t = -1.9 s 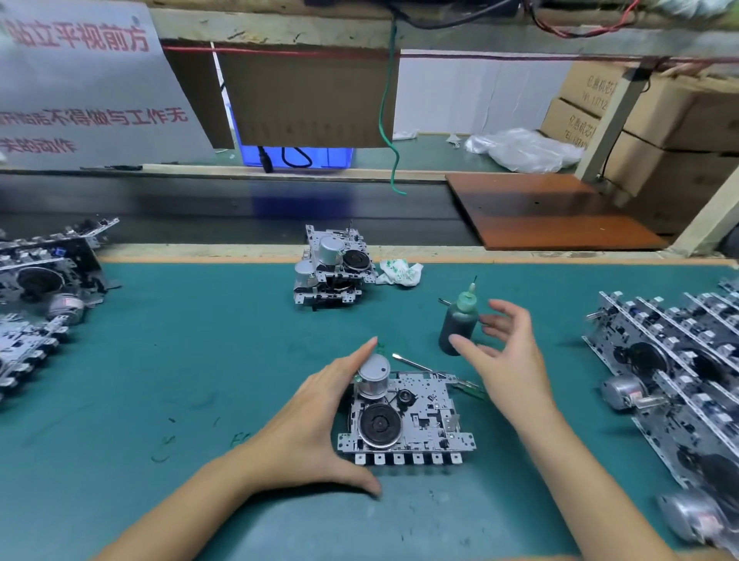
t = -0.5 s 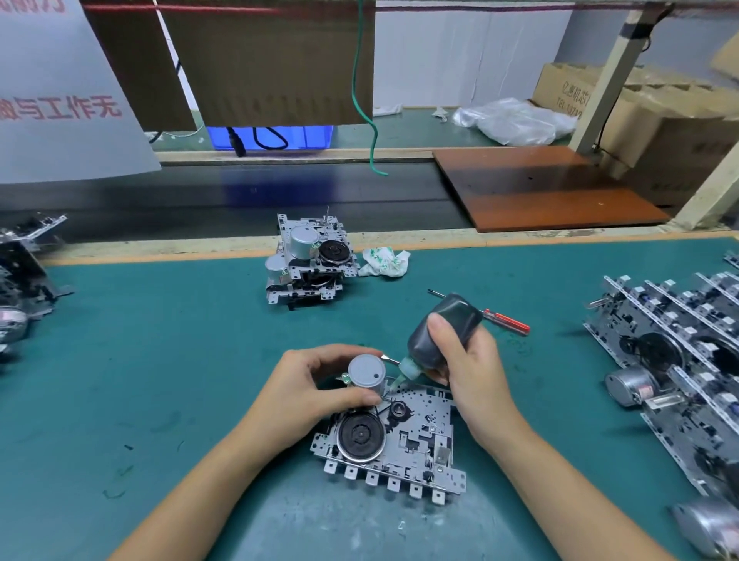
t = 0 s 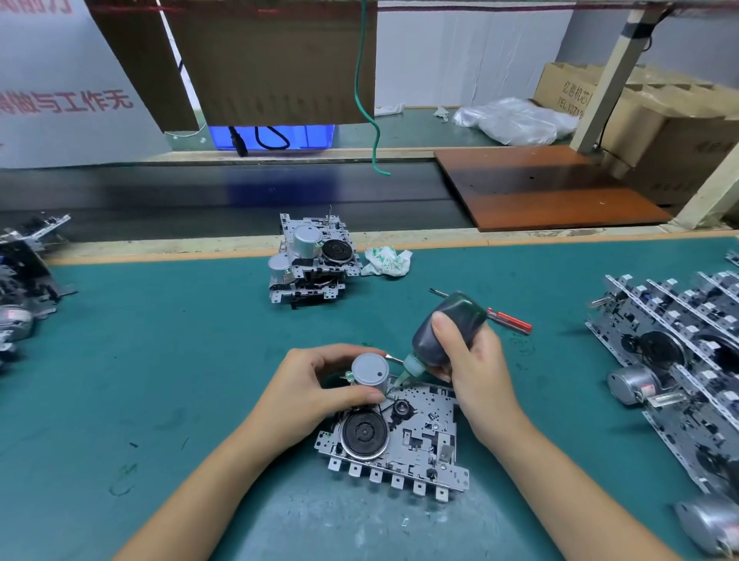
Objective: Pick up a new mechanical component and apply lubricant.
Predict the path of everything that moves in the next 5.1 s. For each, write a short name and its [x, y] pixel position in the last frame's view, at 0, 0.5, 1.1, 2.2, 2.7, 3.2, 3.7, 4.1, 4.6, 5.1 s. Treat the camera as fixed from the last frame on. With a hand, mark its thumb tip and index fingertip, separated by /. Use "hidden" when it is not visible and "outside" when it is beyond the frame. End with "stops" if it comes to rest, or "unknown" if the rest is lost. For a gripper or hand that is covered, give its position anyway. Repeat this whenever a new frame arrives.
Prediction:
cassette tape mechanism with motor: [396, 431] [397, 430] [373, 331] hidden [394, 364] [388, 412] [373, 411] [310, 346] [331, 356] [355, 378]
dark lubricant bottle with green nozzle: [445, 332] [481, 316] [548, 308] [479, 337] [477, 307] [461, 313] stops
green-handled screwdriver: [395, 360] [395, 360] [395, 360] [395, 360] [395, 360] [395, 360] [395, 360] [395, 360] [418, 336] [458, 424]
left hand: [384, 403]/[389, 362] [382, 376]/[384, 350] [361, 320]/[445, 266] unknown
right hand: [434, 319]/[434, 329] [477, 293]/[468, 304] [578, 271]/[536, 286] [452, 304]/[458, 329] [460, 311]/[507, 296] [391, 407]/[400, 323] [392, 481]/[370, 367] [367, 349]/[364, 366] [413, 339]/[419, 347] [388, 381]/[412, 423]

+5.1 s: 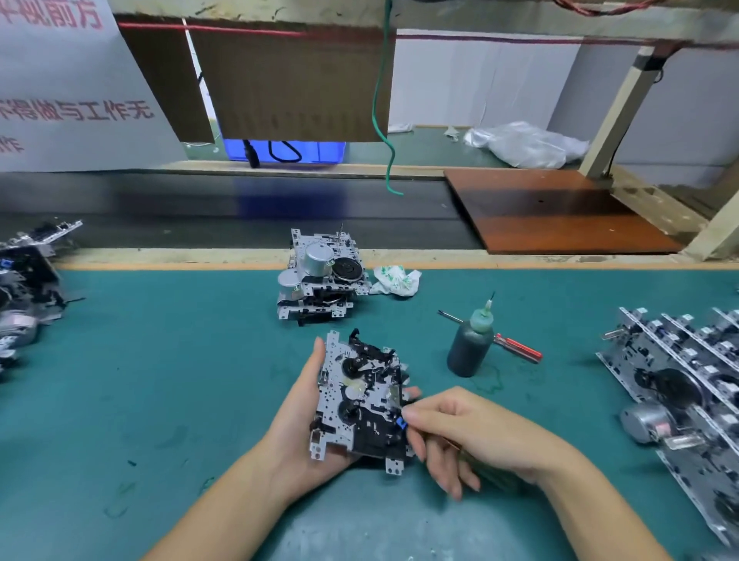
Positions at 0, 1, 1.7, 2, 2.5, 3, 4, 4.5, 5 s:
cassette tape mechanism with motor: [361, 401] [367, 403] [362, 392] [363, 446] [403, 426] [398, 423] [397, 430] [397, 431] [403, 433]
green-handled screwdriver: [468, 457] [505, 477] [485, 438] [484, 446] [481, 462] stops
left hand: [331, 338]/[400, 378] [336, 336]/[398, 376] [307, 322]/[395, 369] [366, 352]/[405, 393] [393, 518]/[329, 452] [397, 478]/[326, 483] [369, 487]/[304, 494] [385, 490]/[314, 488] [392, 521]/[331, 491]
right hand: [396, 408]/[420, 455] [396, 404]/[453, 450] [434, 357]/[439, 394] [422, 446]/[410, 390] [437, 471]/[477, 447] [429, 457]/[472, 443] [429, 481]/[473, 456] [422, 479]/[473, 465] [427, 474]/[479, 463]

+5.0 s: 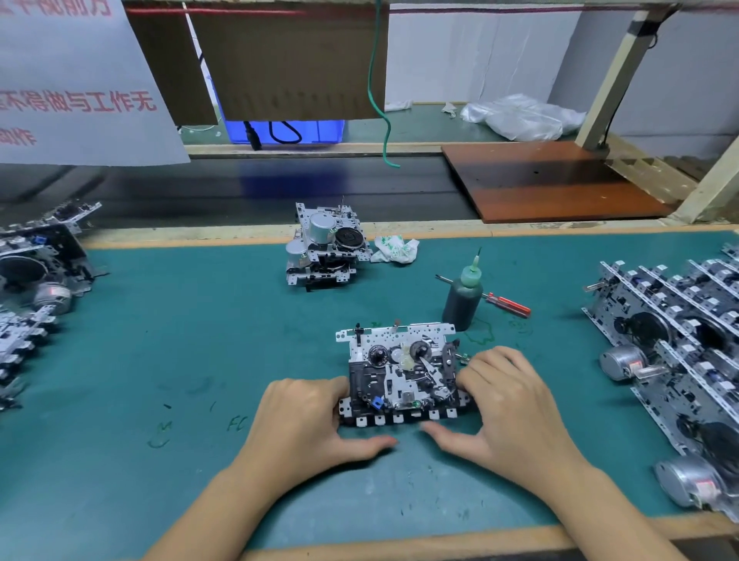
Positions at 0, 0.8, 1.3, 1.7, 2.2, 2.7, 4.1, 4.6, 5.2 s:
cassette tape mechanism with motor: [403, 375] [397, 374] [395, 377] [401, 389] [394, 384] [373, 383] [383, 383] stops
left hand: [394, 442]/[341, 422] [393, 422]/[325, 428] [388, 417]/[317, 428] [399, 473]/[327, 449] [335, 361]/[319, 415] [309, 341]/[291, 385] [381, 351]/[401, 348] stops
right hand: [424, 408]/[471, 399] [430, 416]/[463, 399] [421, 424]/[459, 403] [421, 420]/[470, 407] [449, 369]/[469, 416] [427, 348]/[439, 390] [417, 369]/[427, 359] [395, 391]/[397, 357] [424, 390]/[431, 388]

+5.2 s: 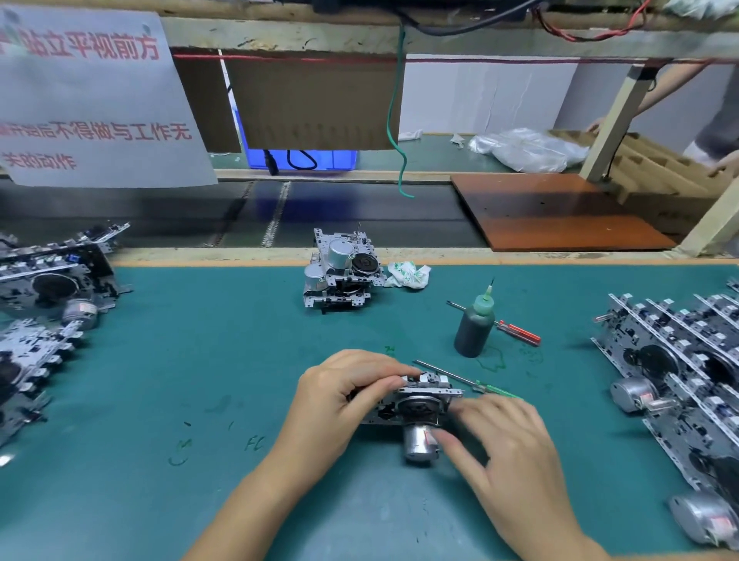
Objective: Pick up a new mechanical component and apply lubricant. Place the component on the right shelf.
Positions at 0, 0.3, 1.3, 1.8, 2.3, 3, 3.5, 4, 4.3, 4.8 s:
cassette tape mechanism with motor: [406, 407] [405, 406] [409, 404] [411, 392] [715, 204] outside [701, 281] stops
cassette tape mechanism with motor: hidden hidden hidden hidden hidden hidden hidden outside outside [157, 356]
left hand: [400, 373]/[421, 369] [402, 374]/[419, 369] [404, 376]/[425, 370] [400, 360]/[395, 354] [734, 141]/[722, 134] [697, 268]/outside [553, 257]/[559, 247] [118, 355]/[116, 345] outside [177, 398]/[174, 359]
right hand: [441, 416]/[445, 414] [435, 424]/[445, 409] [435, 417]/[457, 414] [412, 375]/[452, 381] outside [737, 251]/outside [549, 256]/[571, 269] [141, 361]/[141, 363] outside [194, 364]/[183, 334]

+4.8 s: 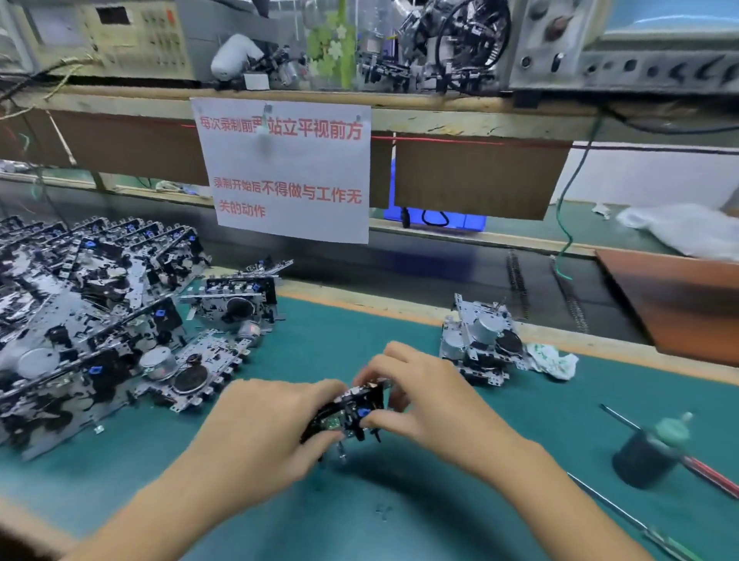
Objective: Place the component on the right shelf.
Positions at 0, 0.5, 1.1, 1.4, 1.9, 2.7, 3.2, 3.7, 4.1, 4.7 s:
cassette tape mechanism with motor: [346, 414] [579, 511] [600, 532] [595, 528] [580, 530] [539, 454] [517, 465] [518, 469] [524, 470] [527, 469]
green-handled screwdriver: [641, 526] [641, 526] [662, 538] [661, 539] [638, 525] [601, 501] [568, 459] outside outside outside
left hand: [338, 449]/[340, 410] outside/[600, 532] outside/[562, 438] outside/[569, 442] outside/[555, 436] [462, 367]/[560, 416] [471, 394]/[541, 443] [476, 397]/[547, 456] stops
right hand: [354, 419]/[350, 388] outside [700, 555]/[687, 540] [690, 547]/[684, 543] outside/[563, 439] [598, 486]/[603, 487] [582, 466]/[589, 498] [548, 484]/[576, 545] [547, 481]/[597, 551] [551, 474]/outside

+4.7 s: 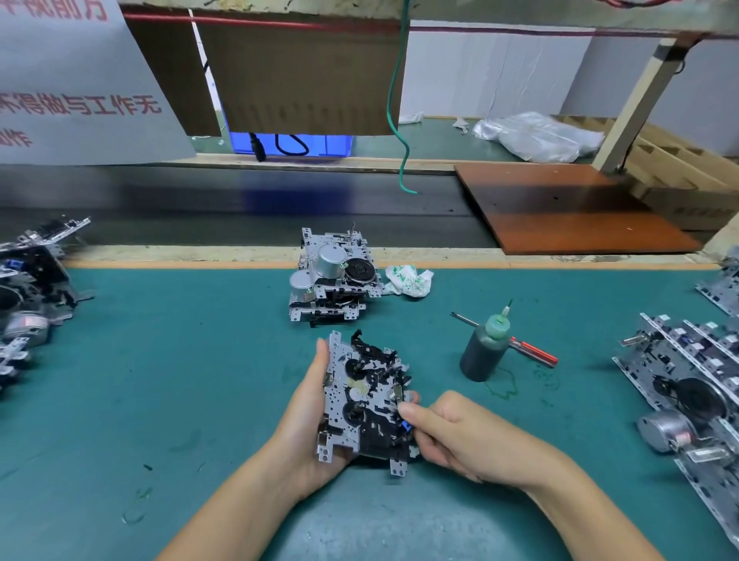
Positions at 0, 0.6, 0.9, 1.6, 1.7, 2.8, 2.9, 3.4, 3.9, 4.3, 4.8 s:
cassette tape mechanism with motor: [366, 403] [357, 398] [369, 413] [371, 417] [372, 417] [371, 406] [370, 406] [381, 442] [417, 468] [416, 451] [419, 456]
dark lubricant bottle with green nozzle: [485, 348] [486, 348] [499, 336] [501, 361] [501, 361] [505, 333] [500, 343] [473, 349] stops
green-handled screwdriver: [486, 445] [475, 407] stops
left hand: [327, 339]/[399, 373] [320, 346]/[389, 365] [340, 357]/[406, 377] [341, 356]/[410, 384] [341, 356]/[409, 385] [315, 344]/[401, 378] [309, 340]/[402, 376] [358, 351]/[429, 402] [382, 350]/[390, 462] [417, 556]/[329, 501] [419, 522]/[343, 524]
right hand: [398, 396]/[449, 465] [466, 353]/[513, 324] [484, 336]/[490, 317] [491, 340]/[472, 360] [489, 341]/[472, 364] [493, 332]/[516, 327] [484, 342]/[525, 330] [479, 351]/[505, 323] [455, 518]/[494, 476] [449, 499]/[496, 490] [443, 530]/[496, 510]

